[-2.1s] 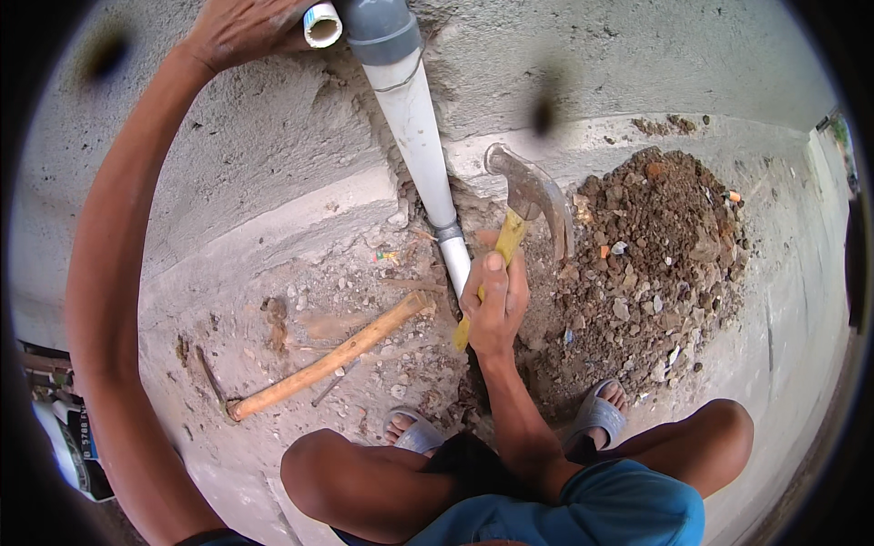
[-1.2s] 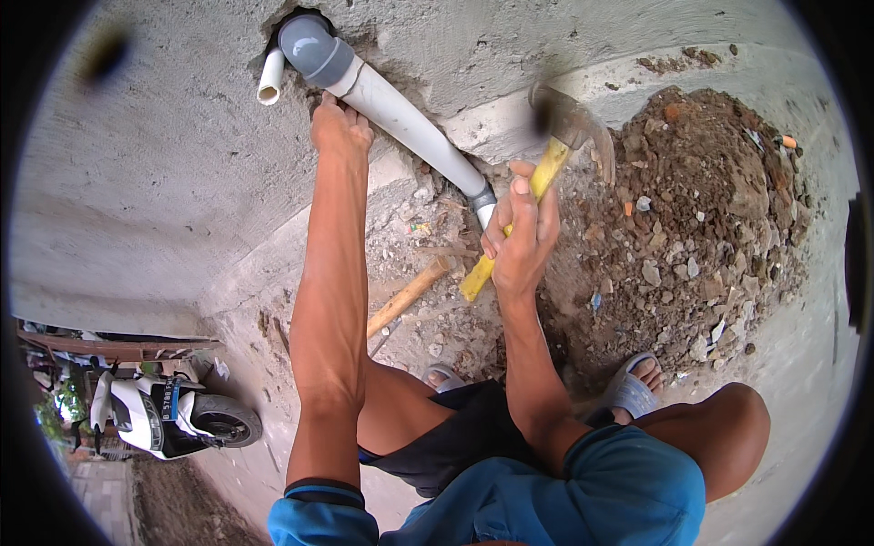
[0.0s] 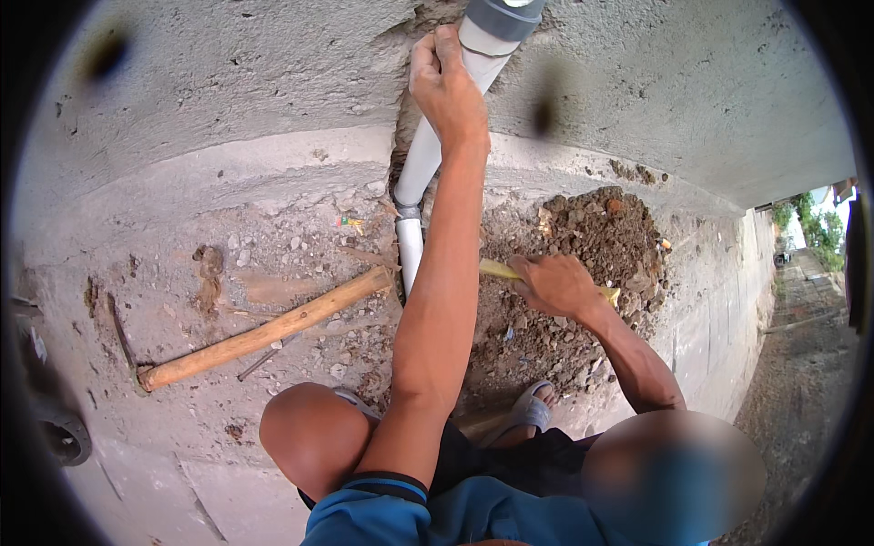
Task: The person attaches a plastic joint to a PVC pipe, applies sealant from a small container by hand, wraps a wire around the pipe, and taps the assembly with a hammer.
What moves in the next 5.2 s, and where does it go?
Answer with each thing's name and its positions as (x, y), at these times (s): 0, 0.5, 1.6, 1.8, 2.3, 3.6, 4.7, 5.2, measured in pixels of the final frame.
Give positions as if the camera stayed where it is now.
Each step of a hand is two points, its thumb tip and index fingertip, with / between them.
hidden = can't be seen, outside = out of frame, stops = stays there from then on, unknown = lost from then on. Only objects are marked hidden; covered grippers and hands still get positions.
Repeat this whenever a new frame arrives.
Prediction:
claw hammer with yellow handle: (526, 277) (590, 366) (571, 346) stops
thin dark wire: (481, 53) (477, 65) (516, 82) (526, 84) (475, 54) (495, 51) (492, 62) (482, 60)
left hand: (443, 33)/(456, 35) (449, 53)/(467, 65) (472, 62)/(465, 60) (474, 61)/(469, 60) (451, 41)/(453, 52) (409, 45)/(395, 28) (411, 55)/(398, 56) (420, 53)/(395, 52)
right hand: (516, 285)/(524, 271) (565, 385)/(556, 373) (503, 73)/(517, 79) (509, 78)/(523, 83) (489, 55)/(507, 65) outside outside outside

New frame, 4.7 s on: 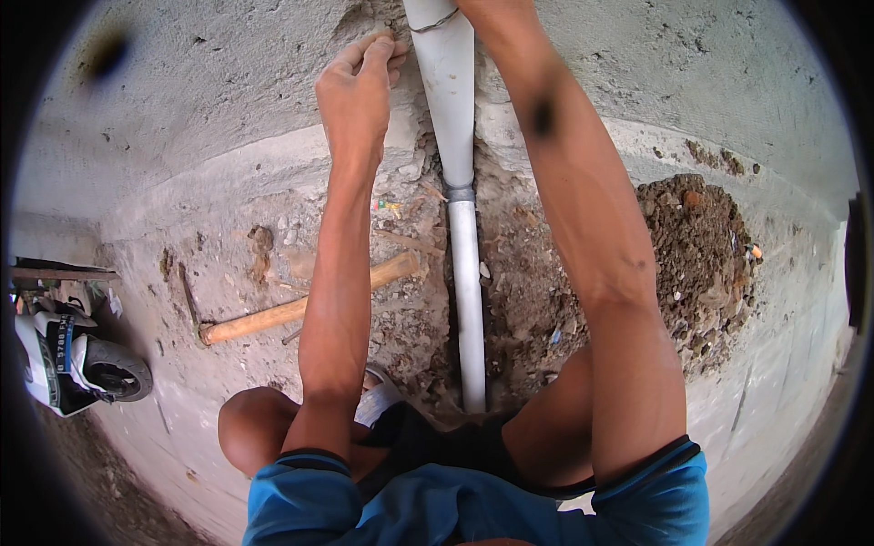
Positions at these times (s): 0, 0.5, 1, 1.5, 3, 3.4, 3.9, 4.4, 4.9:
claw hammer with yellow handle: (615, 364) (615, 364) (615, 364) (615, 364) (615, 364) (612, 377) (601, 395) (489, 136) (452, 125)
thin dark wire: (426, 27) (450, 25) (440, 41) (458, 46) (448, 23) (412, 17) (453, 32) (458, 30) (447, 39)
left hand: (389, 38)/(391, 39) (400, 32)/(389, 35) (378, 47)/(395, 31) (402, 55)/(419, 51) (388, 44)/(399, 45) (388, 44)/(394, 46) (404, 47)/(415, 49) stops

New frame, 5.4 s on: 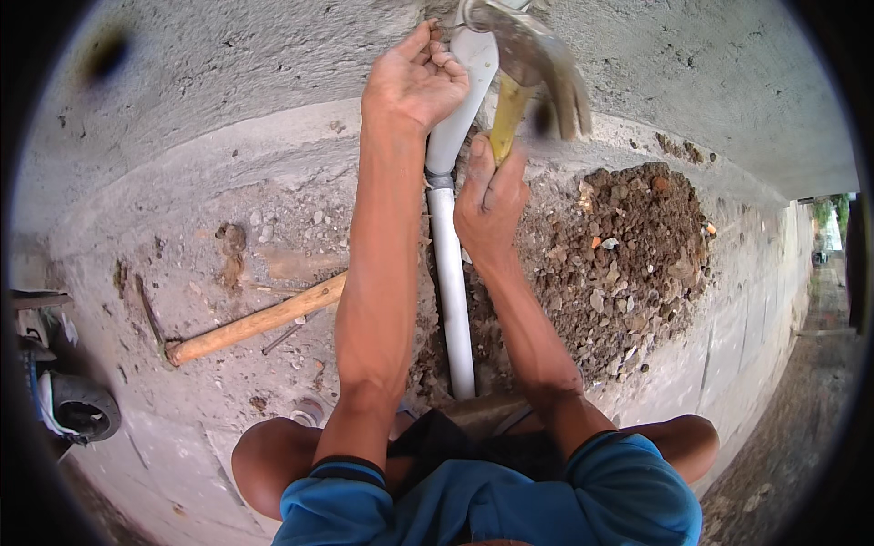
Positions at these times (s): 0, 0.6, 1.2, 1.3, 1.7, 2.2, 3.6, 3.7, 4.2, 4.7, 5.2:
claw hammer with yellow handle: (509, 112) (570, 200) (615, 387) (617, 386) (630, 365) stops
thin dark wire: (462, 26) (476, 47) (473, 47) (472, 47) (470, 47) (493, 61) hidden hidden hidden hidden hidden
small metal nail: hidden hidden hidden hidden hidden hidden hidden (637, 428) (614, 533) outside outside
left hand: (420, 30)/(432, 28) (427, 45)/(440, 47) (412, 40)/(431, 34) (422, 38)/(437, 36) (440, 51)/(448, 54) (482, 55)/(480, 58) (602, 286)/(585, 284) (613, 373)/(591, 353) outside outside outside
right hand: (474, 145)/(482, 135) (568, 233)/(563, 247) (615, 387)/(621, 406) (619, 391)/(627, 401) (596, 183)/(589, 159) (511, 63)/(516, 54) (650, 382)/(646, 375) (638, 434)/(634, 425) (701, 505)/(684, 498) outside outside

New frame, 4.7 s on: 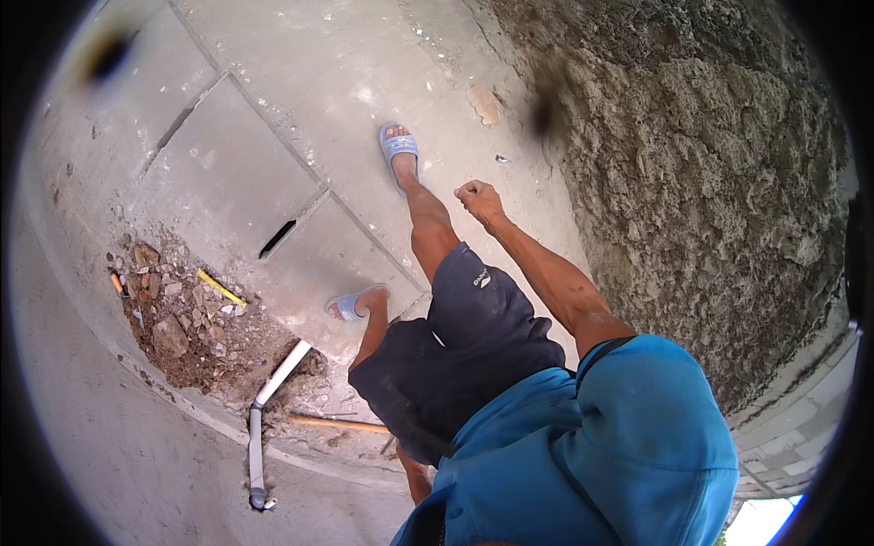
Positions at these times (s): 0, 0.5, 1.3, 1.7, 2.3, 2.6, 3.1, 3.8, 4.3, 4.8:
small metal nail: (456, 191) (430, 136) (386, 53) (304, 302) (289, 442) (259, 473) stops
left hand: (401, 417)/(405, 414) (441, 340)/(446, 348) (474, 355)/(480, 353) (402, 409)/(405, 395) (292, 449)/(291, 439) (283, 476)/(281, 470) (267, 478)/(261, 474) stops
right hand: (455, 191)/(459, 195) (442, 63)/(444, 64) (389, 45)/(385, 44) (298, 303)/(304, 294) (286, 442)/(282, 440) (257, 467)/(255, 468) (264, 472)/(261, 473) (261, 479)/(256, 471) (261, 475)/(256, 471) (263, 477)/(260, 478)

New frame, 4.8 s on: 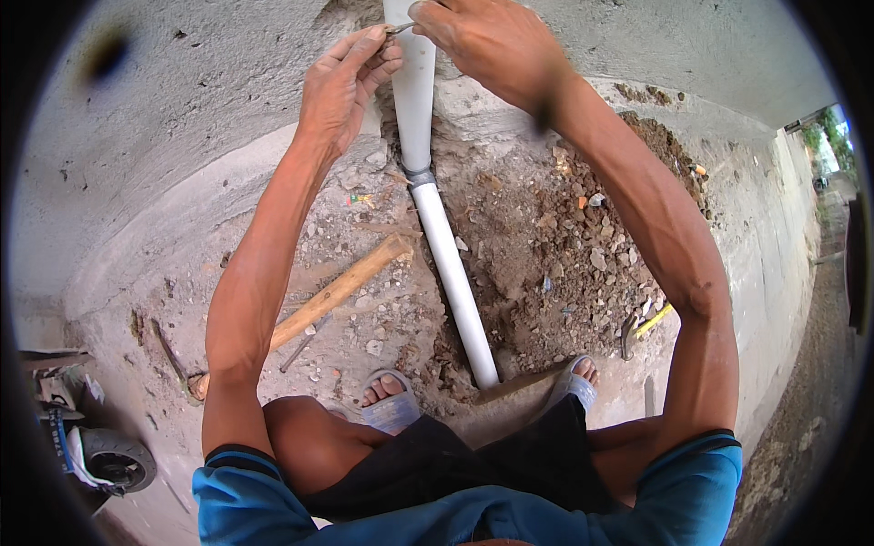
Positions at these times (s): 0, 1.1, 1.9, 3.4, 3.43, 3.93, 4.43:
thin dark wire: (402, 27) outside outside hidden hidden hidden hidden
small metal nail: (396, 30) hidden hidden (352, 17) (352, 16) (352, 20) (358, 23)
left hand: (363, 38)/(377, 32) (282, 40)/(297, 29) (287, 40)/(304, 26) (339, 26)/(350, 20) stops
right hand: (406, 34)/(413, 23) (342, 48)/(353, 31) (337, 49)/(344, 34) (380, 14)/(395, 18) (380, 15)/(397, 19) (372, 16)/(397, 19) (364, 12)/(392, 12)

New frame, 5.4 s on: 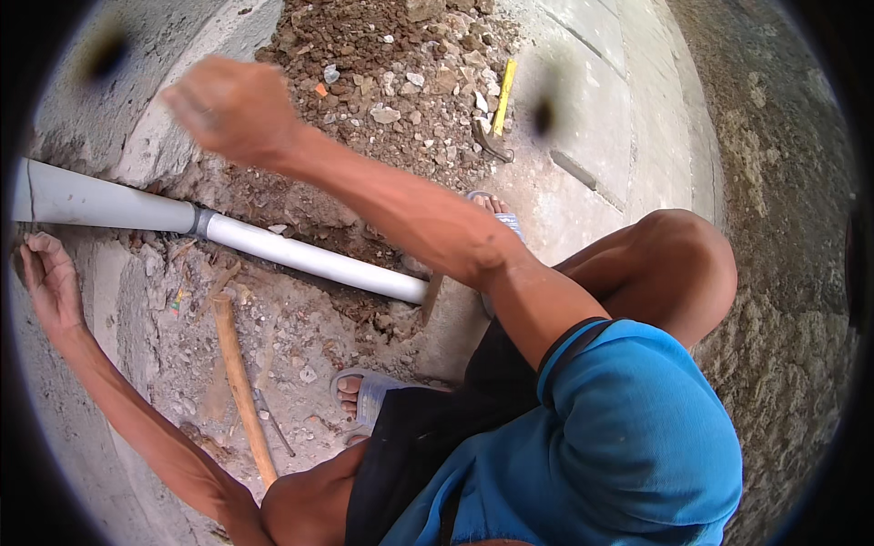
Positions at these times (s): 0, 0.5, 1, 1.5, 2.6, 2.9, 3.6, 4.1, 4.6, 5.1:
claw hammer with yellow handle: (501, 109) (496, 111) (468, 150) (38, 319) (41, 330) (61, 308) (60, 339) hidden hidden hidden
thin dark wire: hidden hidden (40, 181) hidden (38, 212) (38, 212) hidden hidden hidden (34, 205)
small metal nail: hidden hidden (33, 219) hidden (30, 241) hidden hidden hidden hidden (31, 227)
right hand: (170, 108)/(196, 112) (513, 112)/(498, 100) (483, 157)/(484, 149) (86, 269)/(93, 256) (101, 266)/(99, 240) (121, 251)/(125, 236) (118, 268)/(126, 253) (66, 259)/(68, 239) (67, 247)/(73, 233) (44, 230)/(44, 198)

